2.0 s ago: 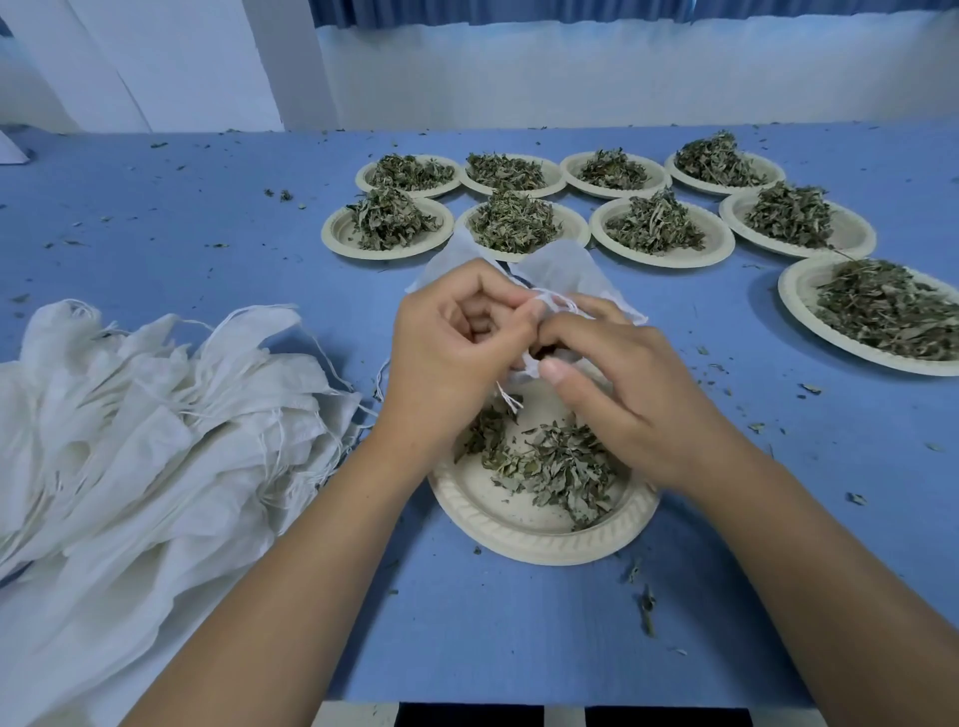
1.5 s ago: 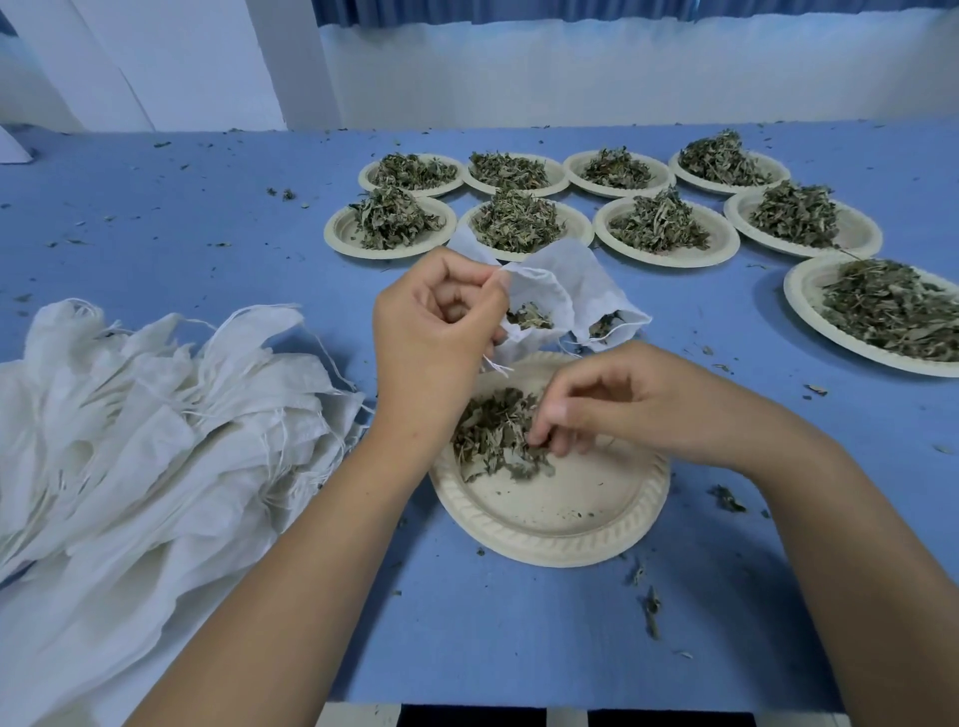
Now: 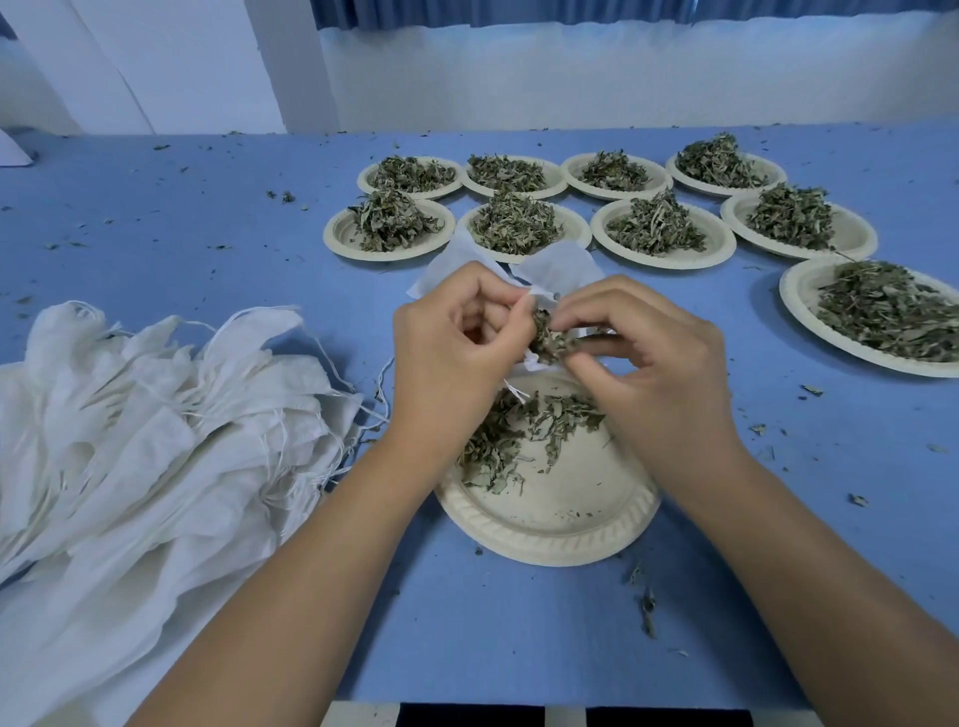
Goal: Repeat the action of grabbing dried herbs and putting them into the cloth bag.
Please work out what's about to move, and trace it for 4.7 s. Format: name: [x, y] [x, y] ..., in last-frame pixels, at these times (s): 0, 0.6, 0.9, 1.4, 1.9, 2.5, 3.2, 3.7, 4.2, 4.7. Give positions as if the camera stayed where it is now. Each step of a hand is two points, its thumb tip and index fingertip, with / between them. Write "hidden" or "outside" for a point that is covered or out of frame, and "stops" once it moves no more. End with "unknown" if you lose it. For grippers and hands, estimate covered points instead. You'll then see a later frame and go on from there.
white drawstring cloth bag: [524, 297] [523, 291] [538, 302] [535, 307] [542, 311] [547, 319] [536, 312] [521, 313] stops
bunch of dried herbs: hidden hidden hidden hidden hidden [556, 420] [556, 420] [568, 410] [555, 429] [565, 343]
left hand: [526, 294]/[527, 308] [539, 303]/[537, 315] [524, 295]/[520, 308] [533, 297]/[528, 312] [532, 305]/[532, 316] [532, 304]/[530, 319] [527, 296]/[523, 309] [486, 273]/[485, 288] stops
right hand: [572, 337]/[551, 321] [529, 350]/[514, 377] [572, 325]/[554, 352] [548, 321]/[550, 297] [554, 322]/[559, 319] [580, 291]/[579, 294] [544, 339]/[509, 388] [546, 420]/[534, 401] [535, 461]/[508, 435] [557, 365]/[550, 346]

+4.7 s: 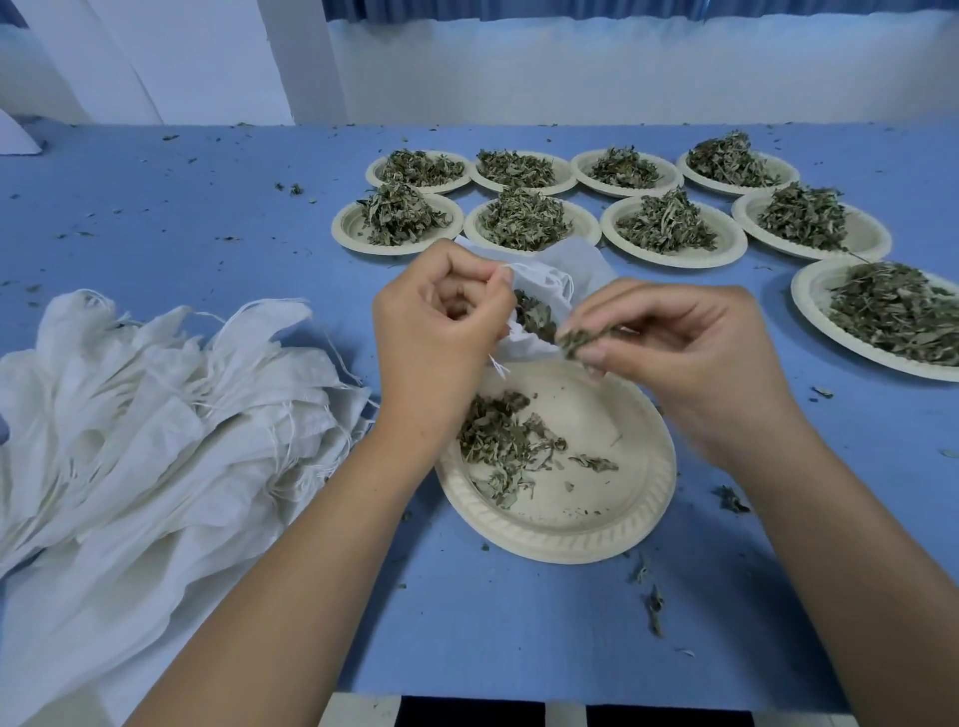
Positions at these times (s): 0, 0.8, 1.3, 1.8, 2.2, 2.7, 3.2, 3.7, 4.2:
bunch of dried herbs: [581, 340] [560, 334] hidden hidden hidden hidden hidden hidden hidden
bunch of dried herbs: [501, 435] [501, 435] [501, 435] [504, 470] [551, 411] [585, 336] [563, 337] hidden hidden
left hand: [501, 271]/[500, 285] [542, 294]/[541, 308] [552, 302]/[550, 312] [494, 266]/[495, 280] [504, 270]/[503, 284] [546, 297]/[545, 308] [544, 299]/[543, 311] [531, 292]/[530, 301] [533, 291]/[533, 302]
right hand: [571, 363]/[564, 344] [568, 330]/[581, 330] [540, 363]/[536, 388] [489, 502]/[457, 462] [516, 420]/[504, 410] [560, 339]/[572, 323] [577, 337]/[568, 326] [613, 333]/[591, 341] [542, 360]/[561, 332]

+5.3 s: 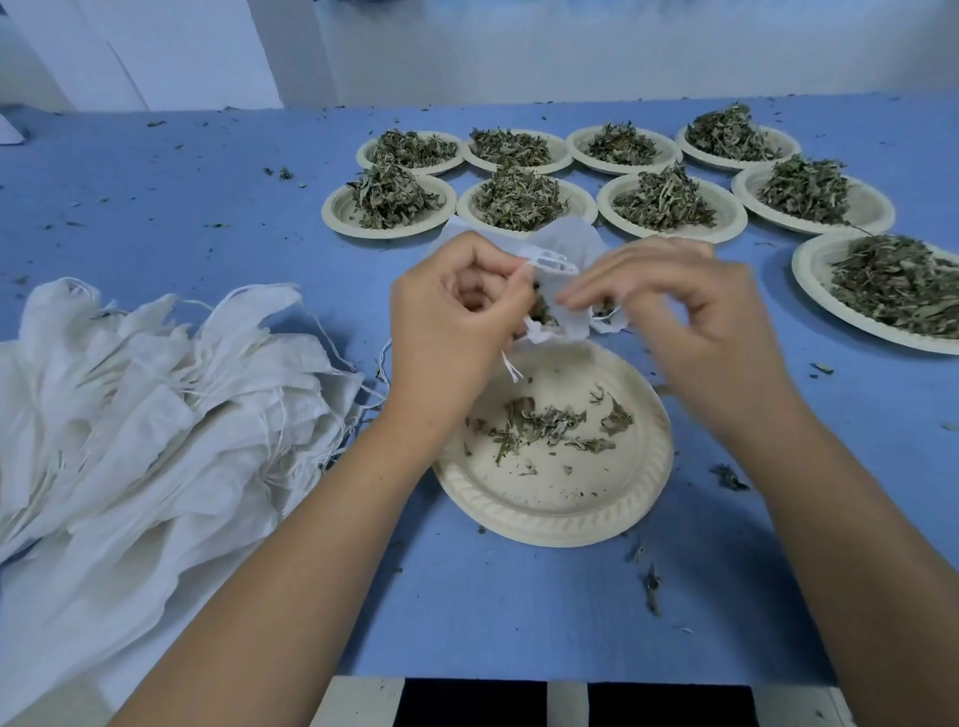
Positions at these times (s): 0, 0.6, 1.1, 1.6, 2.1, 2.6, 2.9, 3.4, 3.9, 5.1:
bunch of dried herbs: [545, 426] [545, 426] [521, 456] [505, 457] [580, 290] [588, 278] [562, 298] [546, 302] hidden hidden
left hand: [526, 268]/[524, 281] [504, 255]/[504, 267] [509, 254]/[509, 269] [505, 253]/[507, 268] [522, 263]/[517, 277] [535, 277]/[531, 292] [535, 272]/[531, 288] [532, 273]/[528, 286] [529, 269]/[528, 282] [534, 273]/[537, 283]
right hand: [613, 285]/[577, 321] [551, 384]/[511, 380] [531, 495]/[459, 451] [482, 467]/[468, 472] [571, 295]/[576, 278] [597, 270]/[599, 261] [565, 304]/[560, 293] [556, 312]/[549, 315] [551, 335]/[527, 325] [571, 308]/[560, 301]

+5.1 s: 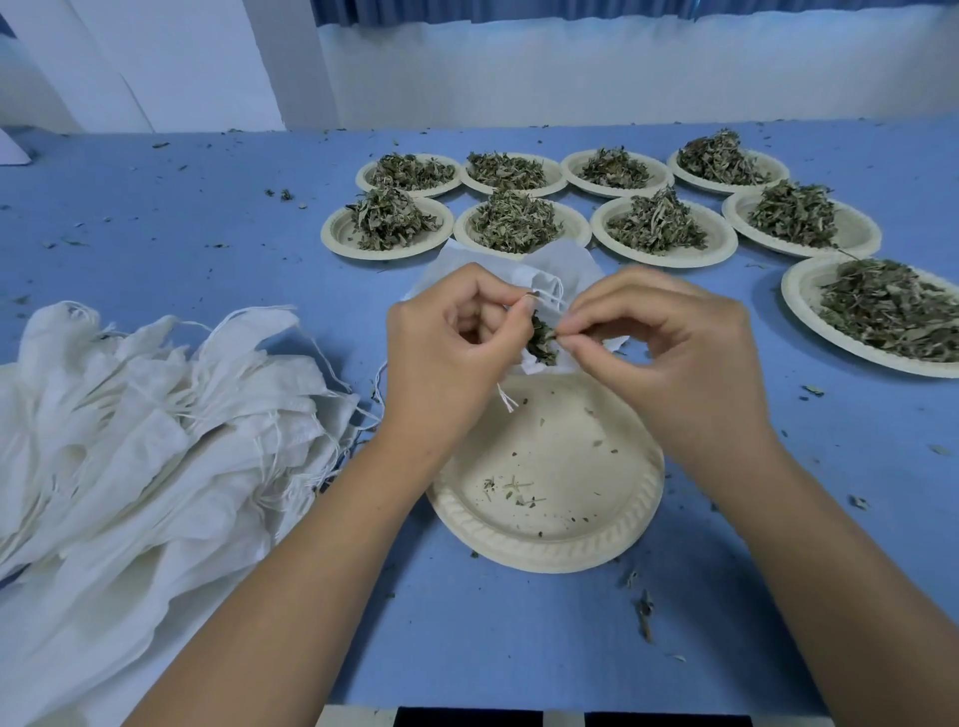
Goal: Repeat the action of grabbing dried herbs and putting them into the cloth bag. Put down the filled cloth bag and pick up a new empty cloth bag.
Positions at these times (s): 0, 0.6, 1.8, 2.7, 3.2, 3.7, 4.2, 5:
white drawstring cloth bag: [536, 307] [534, 301] [407, 217] [441, 308] [419, 306] stops
paper plate of dried herbs: [883, 313] [883, 313] [883, 313] [883, 313] [883, 313] [908, 305] [811, 322] [550, 426]
left hand: [527, 299]/[528, 310] [531, 311]/[542, 309] [311, 222]/[336, 190] [403, 323]/[435, 284] [547, 279]/[584, 236] [838, 370]/[861, 311] [734, 305]/[700, 290] [354, 346]/[365, 365]
right hand: [562, 333]/[551, 327] [528, 396]/[510, 372] [467, 253]/[433, 249] [513, 300]/[510, 299] [584, 270]/[565, 272] [928, 384]/[902, 358] [781, 378]/[759, 361] [471, 498]/[489, 503]

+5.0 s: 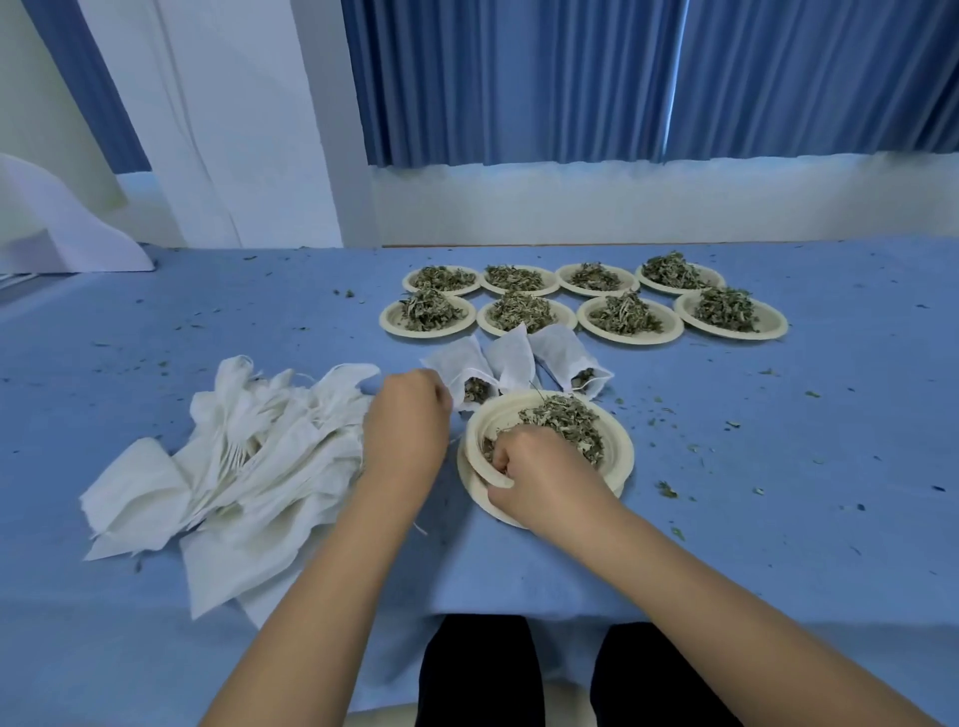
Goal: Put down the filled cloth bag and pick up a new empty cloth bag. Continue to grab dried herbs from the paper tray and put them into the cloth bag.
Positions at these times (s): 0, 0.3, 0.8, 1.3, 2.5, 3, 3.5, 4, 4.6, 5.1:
paper plate of dried herbs: [548, 441] [543, 456] [543, 474] stops
white drawstring cloth bag: [342, 393] [374, 452] [420, 373] [514, 360] [515, 320] [530, 321] [526, 346] [523, 354] [535, 346] [505, 345]
left hand: [424, 385]/[428, 399] [356, 383]/[361, 381] [500, 348]/[498, 351] [512, 320]/[508, 299] [536, 347]/[525, 365] [509, 334]/[503, 332] [522, 352]/[531, 333] [500, 344]/[502, 336] [514, 358]/[524, 338] [463, 333]/[476, 317]
right hand: [498, 480]/[509, 484] [481, 504]/[505, 495] [525, 325]/[515, 351] [528, 352]/[518, 344] [569, 339]/[549, 306] [539, 352]/[534, 341] [527, 359]/[534, 345] [535, 355]/[541, 362] [540, 355]/[549, 366] [517, 468]/[503, 443]

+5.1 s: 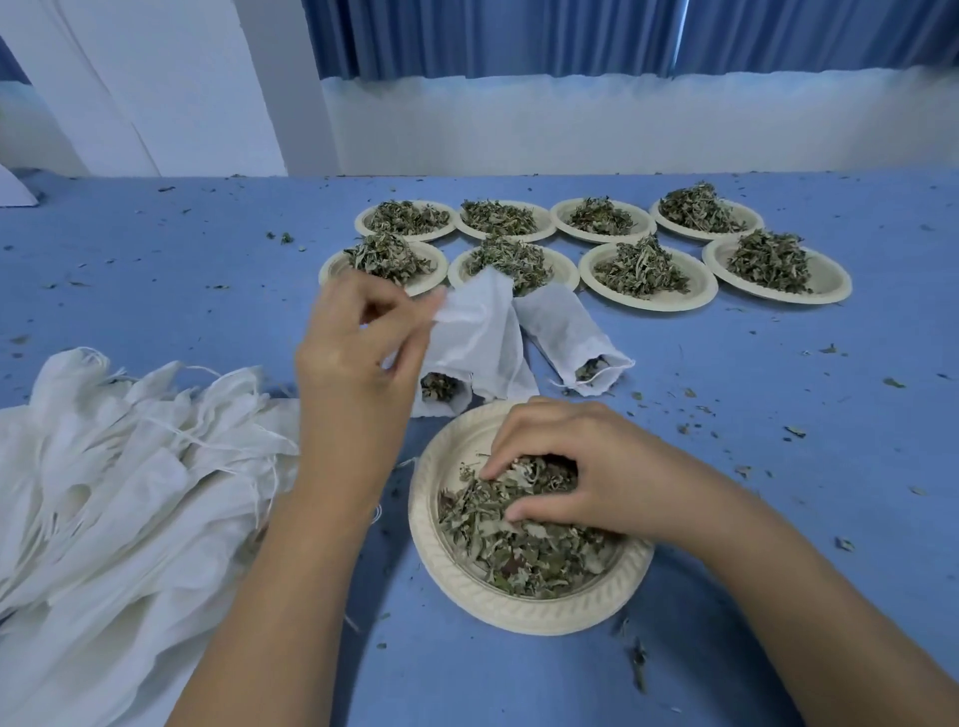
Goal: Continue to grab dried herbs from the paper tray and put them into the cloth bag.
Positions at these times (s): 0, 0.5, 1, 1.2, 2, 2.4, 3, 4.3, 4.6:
white drawstring cloth bag: [477, 333] [484, 340] [500, 335] [498, 336] [487, 347] [496, 345] [490, 352] [504, 351] [509, 352]
bunch of dried herbs: [539, 477] [556, 457] [556, 380] [551, 383] [545, 400] [540, 412] [552, 382] [555, 411] [532, 396]
left hand: [413, 309]/[431, 283] [479, 357]/[498, 368] [489, 369]/[509, 371] [488, 364]/[504, 366] [479, 342]/[489, 345] [477, 388]/[506, 366] [503, 366]/[512, 377] [522, 368]/[530, 369] [516, 358]/[525, 361]
right hand: [495, 518]/[476, 476] [517, 490]/[501, 465] [546, 379]/[547, 362] [546, 380]/[538, 369] [559, 381]/[533, 371] [539, 389]/[520, 375] [531, 401]/[525, 357] [523, 421]/[515, 382] [541, 394]/[545, 396]

